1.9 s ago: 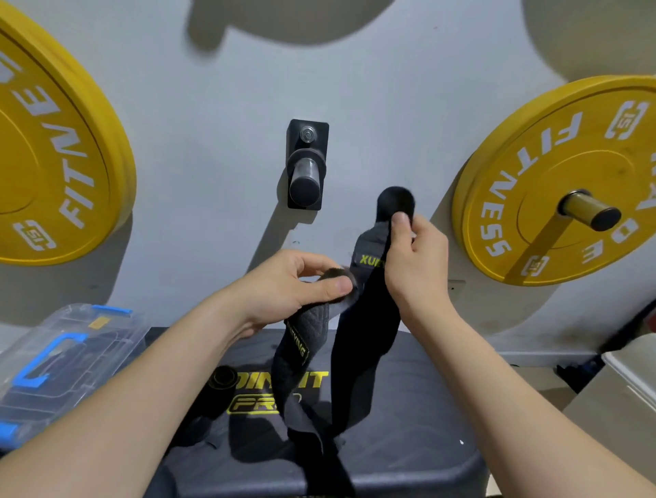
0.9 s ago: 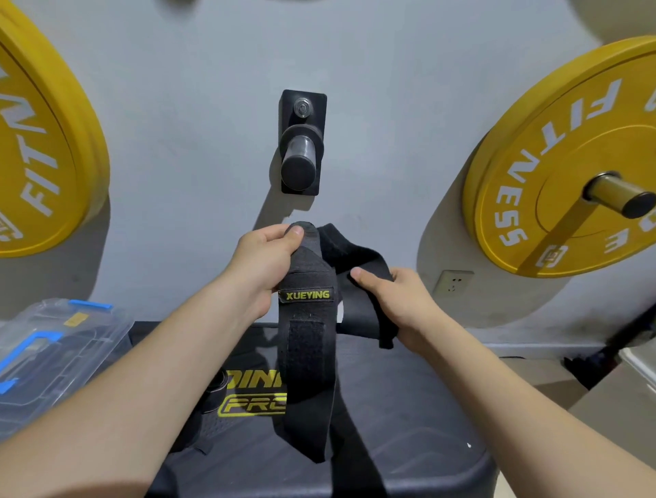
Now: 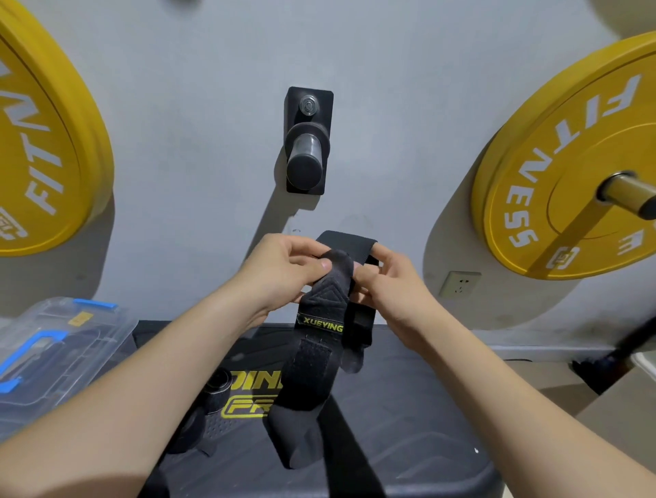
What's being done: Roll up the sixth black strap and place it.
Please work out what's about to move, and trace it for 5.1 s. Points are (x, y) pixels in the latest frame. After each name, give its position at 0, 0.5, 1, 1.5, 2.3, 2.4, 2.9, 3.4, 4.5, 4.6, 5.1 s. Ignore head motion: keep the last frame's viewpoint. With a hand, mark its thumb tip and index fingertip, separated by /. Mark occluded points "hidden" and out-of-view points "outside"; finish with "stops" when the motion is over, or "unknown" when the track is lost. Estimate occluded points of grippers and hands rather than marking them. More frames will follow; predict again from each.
black strap with yellow lettering: (325, 318) (325, 312) (331, 311) (332, 293) (342, 280) (336, 290) (344, 309) (354, 300) (320, 310) (324, 306) (310, 314)
left hand: (325, 263)/(332, 258) (328, 261)/(327, 257) (320, 243)/(311, 232) (327, 250)/(316, 237) (332, 292)/(344, 246) (319, 279)/(340, 243) (301, 288)/(291, 307) (303, 324)/(291, 330) (332, 264)/(335, 271) (330, 262)/(335, 270) (324, 271)/(334, 266)
right hand: (348, 266)/(340, 253) (338, 251)/(342, 256) (337, 263)/(329, 256) (327, 272)/(334, 289) (348, 247)/(355, 279) (345, 256)/(348, 289) (363, 279)/(343, 284) (377, 256)/(375, 249) (348, 263)/(345, 261) (350, 262)/(343, 251) (339, 275)/(335, 260)

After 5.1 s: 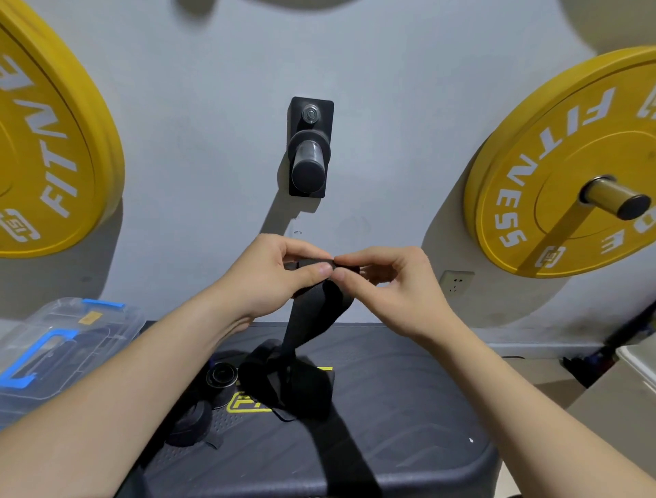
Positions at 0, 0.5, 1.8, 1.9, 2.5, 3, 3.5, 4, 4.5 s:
black strap with yellow lettering: (316, 308) (321, 303) (335, 306) (331, 303) (327, 306) (331, 305) (333, 298) (327, 308) (329, 301)
left hand: (328, 269)/(337, 264) (328, 255)/(329, 258) (332, 270)/(343, 259) (327, 270)/(342, 252) (328, 277)/(337, 257) (329, 276)/(337, 258) (329, 268)/(332, 251) (323, 254)/(333, 254) (325, 242)/(330, 237)
right hand: (343, 272)/(339, 258) (342, 264)/(346, 266) (345, 268)/(348, 257) (346, 258)/(346, 258) (353, 246)/(328, 266) (350, 249)/(345, 242) (352, 254)/(347, 249) (333, 281)/(334, 260) (335, 263)/(334, 251)

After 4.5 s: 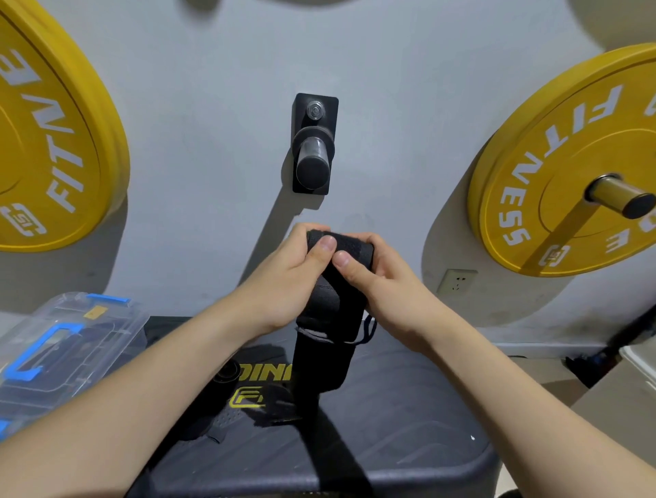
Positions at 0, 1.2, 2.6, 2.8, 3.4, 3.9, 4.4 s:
black strap with yellow lettering: (333, 296) (335, 301) (332, 294) (327, 277) (317, 262) (311, 270) (317, 268)
left hand: (329, 237)/(334, 232) (335, 260)/(324, 270) (332, 251)/(334, 242) (323, 248)/(315, 226) (311, 228)/(292, 203) (305, 236)/(292, 207) (308, 237)/(306, 207)
right hand: (339, 258)/(338, 247) (342, 272)/(338, 253) (336, 258)/(336, 243) (326, 280)/(344, 260) (321, 333)/(326, 315) (323, 366)/(324, 344) (362, 359)/(346, 347)

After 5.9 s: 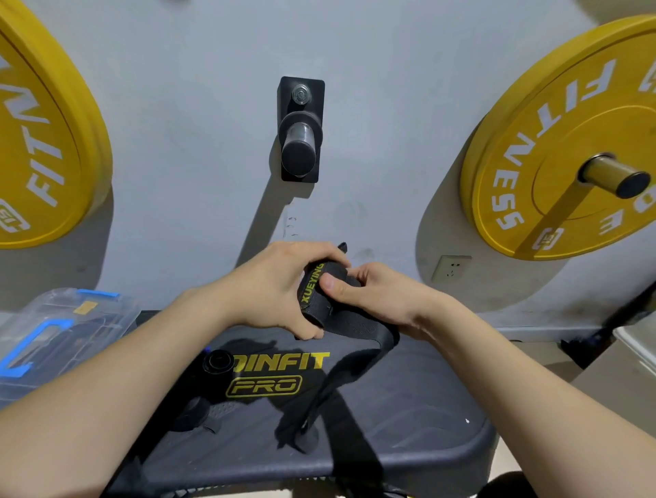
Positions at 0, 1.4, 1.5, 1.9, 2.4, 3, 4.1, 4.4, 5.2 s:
black strap with yellow lettering: (333, 306) (309, 267) (315, 267) (346, 279) (352, 283) (325, 276) (322, 269) (337, 253) (324, 255)
left hand: (319, 332)/(344, 270) (292, 249)/(300, 224) (294, 256)/(307, 231) (299, 287)/(339, 270) (334, 299)/(342, 301) (321, 262)/(325, 257) (302, 235)/(312, 244) (345, 246)/(332, 235) (301, 253)/(328, 252)
right hand: (319, 284)/(323, 308) (325, 271)/(318, 242) (336, 271)/(315, 248) (352, 252)/(341, 245) (416, 222)/(388, 218) (345, 284)/(354, 272) (318, 267)/(330, 253) (353, 230)/(345, 248) (374, 241)/(355, 229)

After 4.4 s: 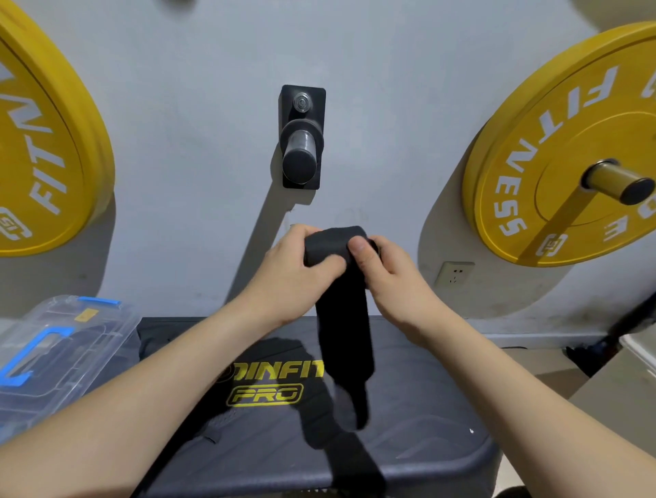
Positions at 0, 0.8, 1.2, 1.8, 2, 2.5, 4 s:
black strap with yellow lettering: (338, 262) (325, 264) (352, 271) (334, 248) (337, 236) (318, 241) (221, 261)
left hand: (346, 255)/(333, 243) (302, 261)/(329, 260) (349, 296)/(354, 265) (328, 274)/(323, 218) (331, 278)/(309, 228) (346, 259)/(313, 206) (228, 252)/(231, 252)
right hand: (354, 239)/(346, 256) (376, 249)/(356, 237) (365, 249)/(366, 254) (350, 231)/(344, 241) (365, 211)/(361, 247) (329, 247)/(313, 243) (246, 231)/(216, 231)

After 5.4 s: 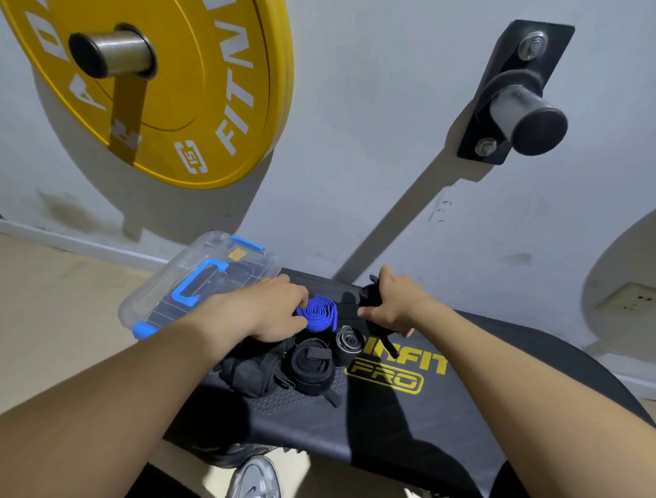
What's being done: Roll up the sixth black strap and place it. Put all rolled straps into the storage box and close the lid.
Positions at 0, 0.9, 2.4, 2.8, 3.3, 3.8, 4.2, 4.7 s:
black strap with yellow lettering: (373, 303) (344, 312) (359, 316) stops
clear storage box with blue-handled lid: (200, 284) (201, 292) (457, 372) (461, 375) (448, 372) (442, 371) (449, 372) (446, 375)
left hand: (303, 319)/(302, 307) (241, 306)/(234, 294) (435, 361)/(400, 327) (408, 351)/(387, 379) (377, 363)/(383, 368) (377, 356)/(377, 361) (397, 363)/(395, 366) (418, 443)/(402, 352)
right hand: (360, 310)/(384, 288) (342, 304)/(351, 303) (552, 392)/(563, 401) (568, 395)/(572, 404) (578, 421)/(571, 414) (477, 424)/(480, 392) (467, 435)/(464, 393) (458, 411)/(462, 379)

